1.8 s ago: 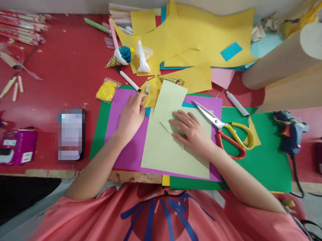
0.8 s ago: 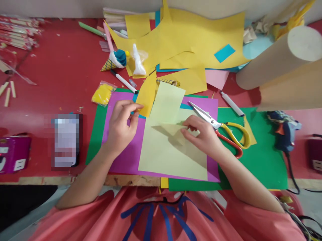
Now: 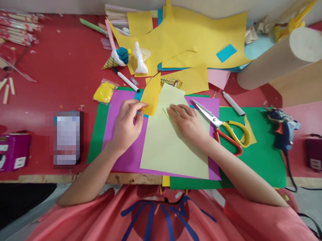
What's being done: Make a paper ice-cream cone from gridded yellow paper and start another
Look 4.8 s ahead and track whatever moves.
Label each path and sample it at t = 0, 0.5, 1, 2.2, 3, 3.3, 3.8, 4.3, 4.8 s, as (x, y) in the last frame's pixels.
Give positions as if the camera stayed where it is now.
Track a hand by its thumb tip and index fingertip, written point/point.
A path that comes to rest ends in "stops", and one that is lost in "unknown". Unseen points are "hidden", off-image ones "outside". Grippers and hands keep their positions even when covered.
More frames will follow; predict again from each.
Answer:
yellow quarter-circle paper: (151, 95) (157, 100) (168, 113) (171, 129) (172, 130) (176, 134) (179, 135) stops
white marker with blue end: (233, 103) (233, 103) (233, 103) (233, 103) (233, 103) (233, 103) (231, 100) (246, 103) (203, 121)
small pale green paper cutout: (172, 114) (173, 116) (163, 103) stops
left hand: (141, 112)/(148, 105) (145, 115)/(153, 109) (166, 134)/(177, 129) (161, 127)/(164, 128) (157, 124)/(166, 110) (173, 143)/(178, 133) (177, 153)/(182, 141) (175, 160)/(187, 146) (176, 158)/(187, 144)
right hand: (178, 119)/(167, 110) (177, 124)/(172, 107) (178, 124)/(176, 126) (189, 118)/(188, 122) (188, 130)/(178, 129) (188, 133)/(179, 133) (228, 103)/(234, 94) (249, 97)/(238, 84) (201, 114)/(190, 108)

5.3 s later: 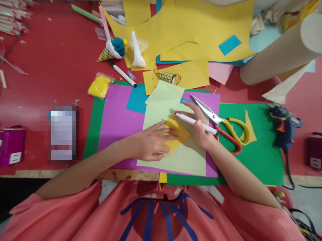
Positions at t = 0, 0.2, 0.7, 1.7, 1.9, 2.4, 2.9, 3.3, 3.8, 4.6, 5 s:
white marker with blue end: (196, 124) (193, 127) (194, 128) (201, 119) (200, 119) (199, 120) (201, 121) (201, 122) (199, 122) (200, 125) (200, 126)
left hand: (163, 153)/(166, 152) (166, 156)/(169, 146) (164, 147)/(178, 136) (169, 149)/(180, 134) (167, 150)/(181, 137) (167, 153)/(179, 138) (162, 145)/(176, 135) (165, 149)/(175, 134) stops
right hand: (196, 122)/(183, 104) (191, 126)/(179, 106) (192, 126)/(179, 106) (198, 111)/(188, 110) (191, 111)/(184, 114) (187, 114)/(183, 115) (187, 117)/(189, 120) (187, 116)/(190, 122) (186, 117)/(189, 122) (187, 122)/(191, 128) (188, 124)/(192, 130)

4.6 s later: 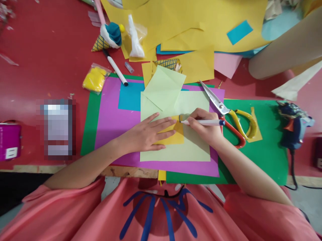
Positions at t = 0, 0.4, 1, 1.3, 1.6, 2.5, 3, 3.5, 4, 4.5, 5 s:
white marker with blue end: (203, 123) (203, 124) (201, 129) (200, 131) (199, 135) (199, 124) (198, 123) (198, 124) (199, 126) (200, 129) (199, 132)
right hand: (189, 119)/(193, 125) (190, 121)/(194, 127) (188, 127)/(196, 134) (186, 131)/(195, 136) (184, 136)/(195, 140) (186, 121)/(187, 119) (185, 120)/(186, 120) (184, 121)/(185, 122) (186, 123)/(186, 126) (187, 125)/(189, 131) (186, 130)/(195, 137)

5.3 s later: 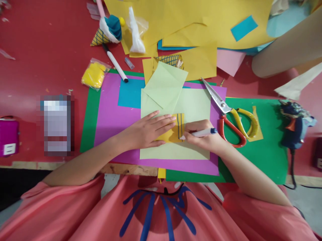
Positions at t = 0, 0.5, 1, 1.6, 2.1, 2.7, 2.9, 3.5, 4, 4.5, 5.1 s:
white marker with blue end: (199, 134) (198, 136) (201, 121) (198, 121) (198, 122) (200, 126) (199, 127) (199, 130) (197, 134) (209, 120) (200, 120)
right hand: (184, 133)/(197, 139) (183, 136)/(197, 141) (186, 117)/(185, 114) (184, 117)/(184, 117) (184, 119)/(184, 120) (185, 123)/(187, 128) (185, 124)/(189, 131) (184, 128)/(196, 135) (182, 133)/(194, 141) (192, 115)/(192, 124) (188, 116)/(184, 115)

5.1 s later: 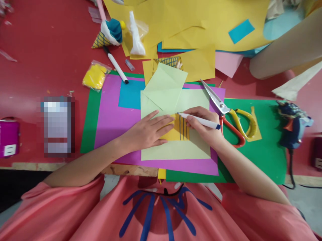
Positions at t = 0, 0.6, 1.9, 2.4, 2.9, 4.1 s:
white marker with blue end: (199, 120) (198, 122) (199, 130) (198, 134) (203, 126) (208, 119)
left hand: (166, 138)/(174, 127) (163, 134)/(174, 127) (164, 134)/(173, 127) (164, 134)/(172, 127) (164, 134)/(172, 127) (165, 143)/(171, 136)
right hand: (187, 117)/(184, 115) (186, 118)/(182, 117) (185, 128)/(191, 136) (184, 133)/(195, 140) (187, 125)/(191, 134) (196, 112)/(192, 110)

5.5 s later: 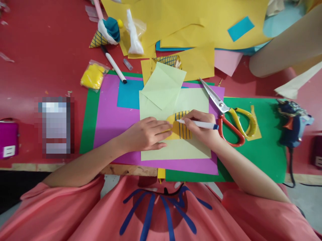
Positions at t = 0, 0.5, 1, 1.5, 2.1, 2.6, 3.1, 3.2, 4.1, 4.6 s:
white marker with blue end: (198, 124) (198, 126) (198, 130) (197, 132) (209, 119) (203, 123) (198, 123) (198, 123) (199, 129) (198, 132)
left hand: (166, 143)/(170, 134) (166, 141)/(169, 133) (165, 139)/(170, 133) (164, 139)/(170, 133) (166, 142)/(172, 133) (171, 146)/(177, 133) (168, 140)/(173, 134) stops
right hand: (185, 119)/(185, 125) (185, 123)/(190, 131) (185, 128)/(194, 136) (182, 131)/(196, 138) (197, 112)/(192, 113) (190, 116)/(186, 117) (186, 116)/(184, 120) (186, 116)/(184, 120) (185, 125)/(190, 134) (184, 130)/(193, 138)

